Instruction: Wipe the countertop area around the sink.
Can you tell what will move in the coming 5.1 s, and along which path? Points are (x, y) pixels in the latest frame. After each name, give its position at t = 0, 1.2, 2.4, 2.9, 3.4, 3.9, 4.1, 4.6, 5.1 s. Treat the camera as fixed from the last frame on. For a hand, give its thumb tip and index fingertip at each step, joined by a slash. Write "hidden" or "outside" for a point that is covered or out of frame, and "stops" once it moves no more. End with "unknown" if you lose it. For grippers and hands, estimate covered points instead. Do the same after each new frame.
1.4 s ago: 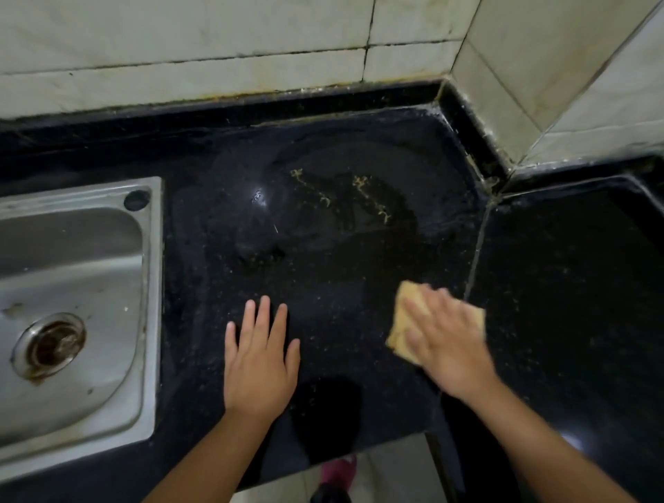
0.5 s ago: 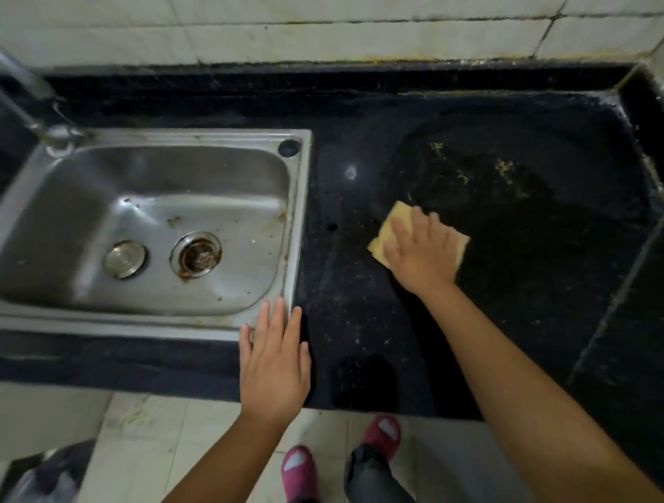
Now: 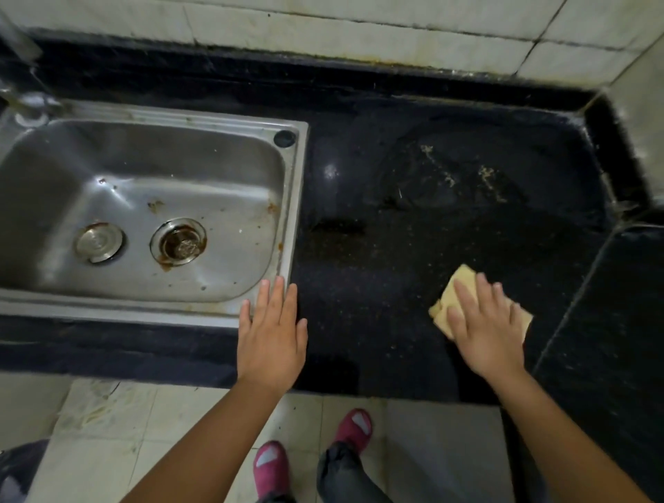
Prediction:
yellow cleaning cloth: (479, 309) (570, 245) (444, 190) (572, 211) (462, 159) (575, 199) (570, 170) (500, 129) (464, 183)
left hand: (301, 317)/(287, 295) (421, 276)/(402, 248) (404, 283)/(390, 265) (416, 255)/(397, 249) (409, 258)/(406, 246) (413, 251)/(404, 246) (412, 252)/(408, 241) stops
right hand: (449, 300)/(454, 277) (548, 231)/(561, 217) (423, 188)/(421, 166) (547, 206)/(551, 189) (441, 154)/(445, 137) (555, 192)/(560, 178) (552, 158)/(561, 148) (480, 121)/(489, 109) (445, 188)/(434, 166)

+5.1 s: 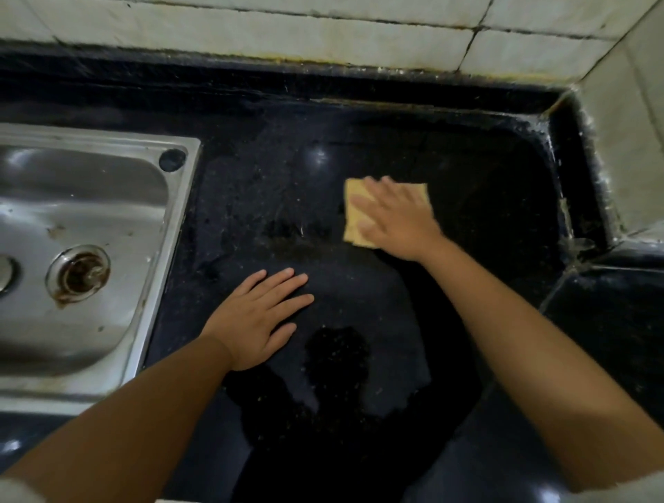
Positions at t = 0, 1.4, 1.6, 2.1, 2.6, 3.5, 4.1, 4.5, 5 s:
yellow cleaning cloth: (386, 214) (280, 243) (268, 215) (279, 127) (267, 182) (336, 324) (376, 426) (257, 376) (146, 449)
left hand: (300, 311)/(309, 288) (187, 257)/(199, 232) (173, 217)/(185, 195) (171, 202)/(178, 169) (182, 201)/(188, 168) (161, 266)/(164, 223) (114, 470)/(112, 427) (98, 463)/(94, 404) outside/(5, 456)
right hand: (360, 221)/(352, 190) (238, 241)/(255, 211) (236, 218)/(244, 193) (248, 117)/(268, 99) (232, 178)/(247, 156) (301, 305)/(327, 279) (329, 420)/(355, 368) (212, 370)/(234, 323) (83, 495)/(132, 445)

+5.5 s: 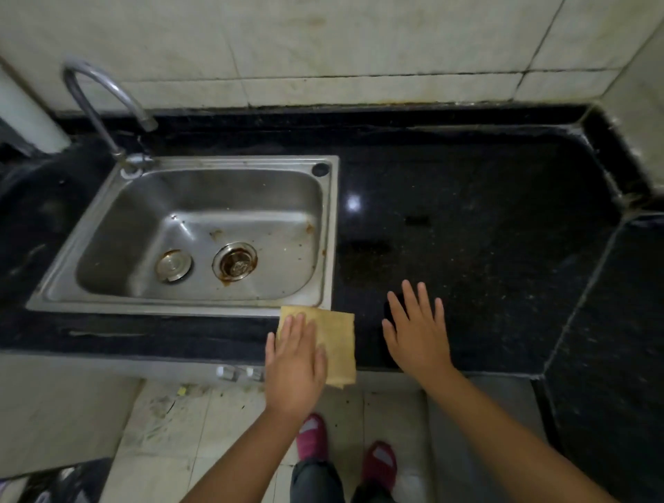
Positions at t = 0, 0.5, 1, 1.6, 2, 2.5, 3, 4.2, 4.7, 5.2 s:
yellow cleaning cloth: (317, 344) (315, 344) (315, 343) (196, 348) (137, 345) (92, 346) (86, 343) outside outside outside
left hand: (323, 343)/(312, 325) (354, 330)/(322, 327) (349, 332)/(340, 301) (221, 331)/(222, 331) (162, 331)/(167, 327) (108, 327)/(125, 333) (103, 336)/(117, 318) outside/(17, 324) (11, 297)/(24, 272) outside
right hand: (384, 327)/(392, 326) (392, 330)/(392, 321) (369, 328)/(372, 334) (321, 341)/(336, 331) (237, 346)/(257, 348) (235, 344)/(259, 344) (137, 337)/(164, 337) (38, 324)/(76, 312) (29, 317)/(70, 309) (28, 319)/(69, 306)

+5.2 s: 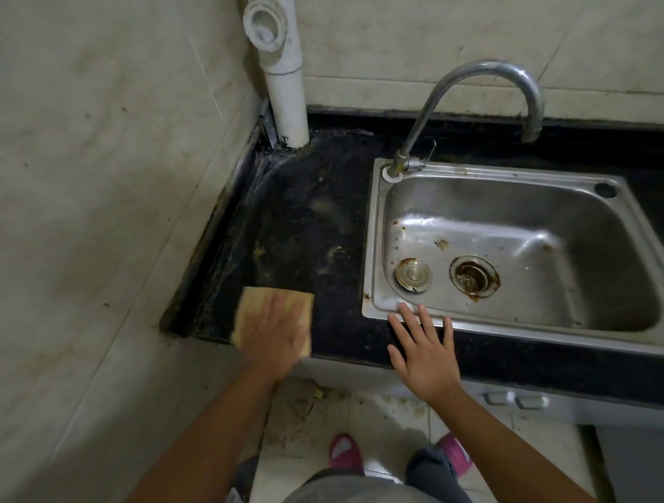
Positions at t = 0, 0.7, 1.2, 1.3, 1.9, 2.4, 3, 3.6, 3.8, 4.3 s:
yellow cleaning cloth: (273, 322) (314, 305) (281, 274) (316, 278) (263, 261) (320, 269) (323, 268) (303, 250) (339, 198) (296, 251)
left hand: (305, 320)/(293, 290) (341, 311)/(343, 283) (307, 273)/(306, 247) (342, 280)/(343, 254) (288, 260)/(285, 237) (296, 290)/(291, 277) (271, 294)/(267, 311) (273, 294)/(257, 298) (272, 294)/(255, 294) (273, 295)/(255, 293)
right hand: (393, 332)/(397, 318) (392, 333)/(396, 318) (390, 334)/(393, 312) (390, 335)/(394, 313) (390, 333)/(396, 314) (381, 324)/(387, 309) (302, 277)/(306, 277) (286, 264)/(281, 263) (316, 202)/(309, 190) (287, 274)/(275, 270)

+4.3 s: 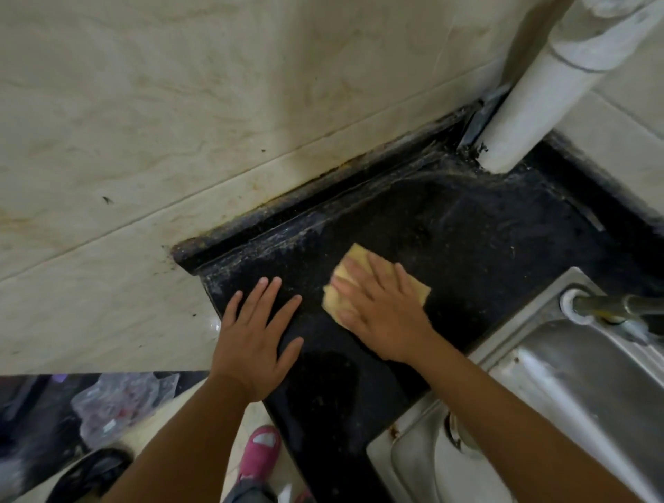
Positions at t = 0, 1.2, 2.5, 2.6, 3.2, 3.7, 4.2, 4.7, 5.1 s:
yellow cleaning cloth: (373, 290) (498, 240) (539, 239) (557, 238) (523, 212) (476, 253) (530, 344) outside outside
left hand: (301, 321)/(293, 293) (305, 320)/(294, 297) (403, 271)/(395, 239) (402, 269)/(391, 242) (392, 276)/(380, 255) (398, 273)/(393, 239) (398, 272)/(404, 237) (488, 459)/(529, 436) outside
right hand: (339, 309)/(335, 285) (470, 221)/(489, 204) (522, 217)/(541, 203) (546, 217)/(573, 208) (507, 189)/(530, 181) (455, 234)/(471, 213) (531, 329)/(545, 313) outside outside

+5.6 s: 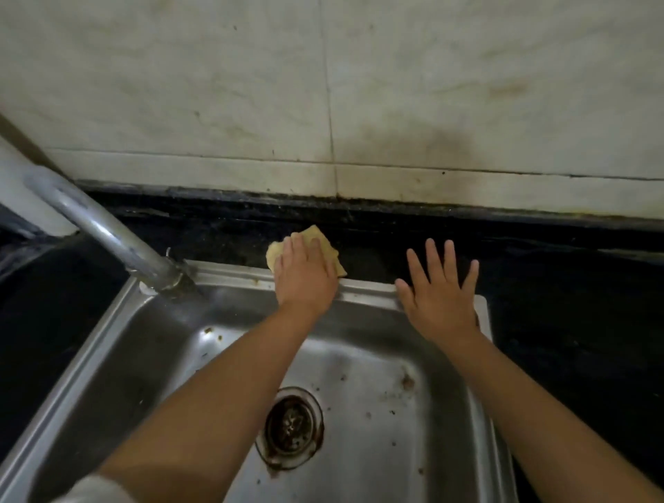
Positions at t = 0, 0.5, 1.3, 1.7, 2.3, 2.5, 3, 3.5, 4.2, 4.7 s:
yellow cleaning cloth: (305, 254) (222, 251) (402, 262) (341, 257) (513, 283) (571, 277) (487, 269) (594, 421) outside outside
left hand: (326, 253)/(310, 232) (248, 249)/(224, 238) (438, 274)/(437, 246) (373, 266)/(368, 242) (550, 301)/(552, 270) (605, 304)/(612, 274) (523, 294)/(509, 260) (620, 484)/(621, 446) outside outside
right hand: (399, 277)/(410, 243) (403, 282)/(410, 244) (481, 307)/(503, 284) (527, 348)/(550, 310) (634, 392)/(661, 359) (645, 395)/outside (658, 402)/outside outside outside outside

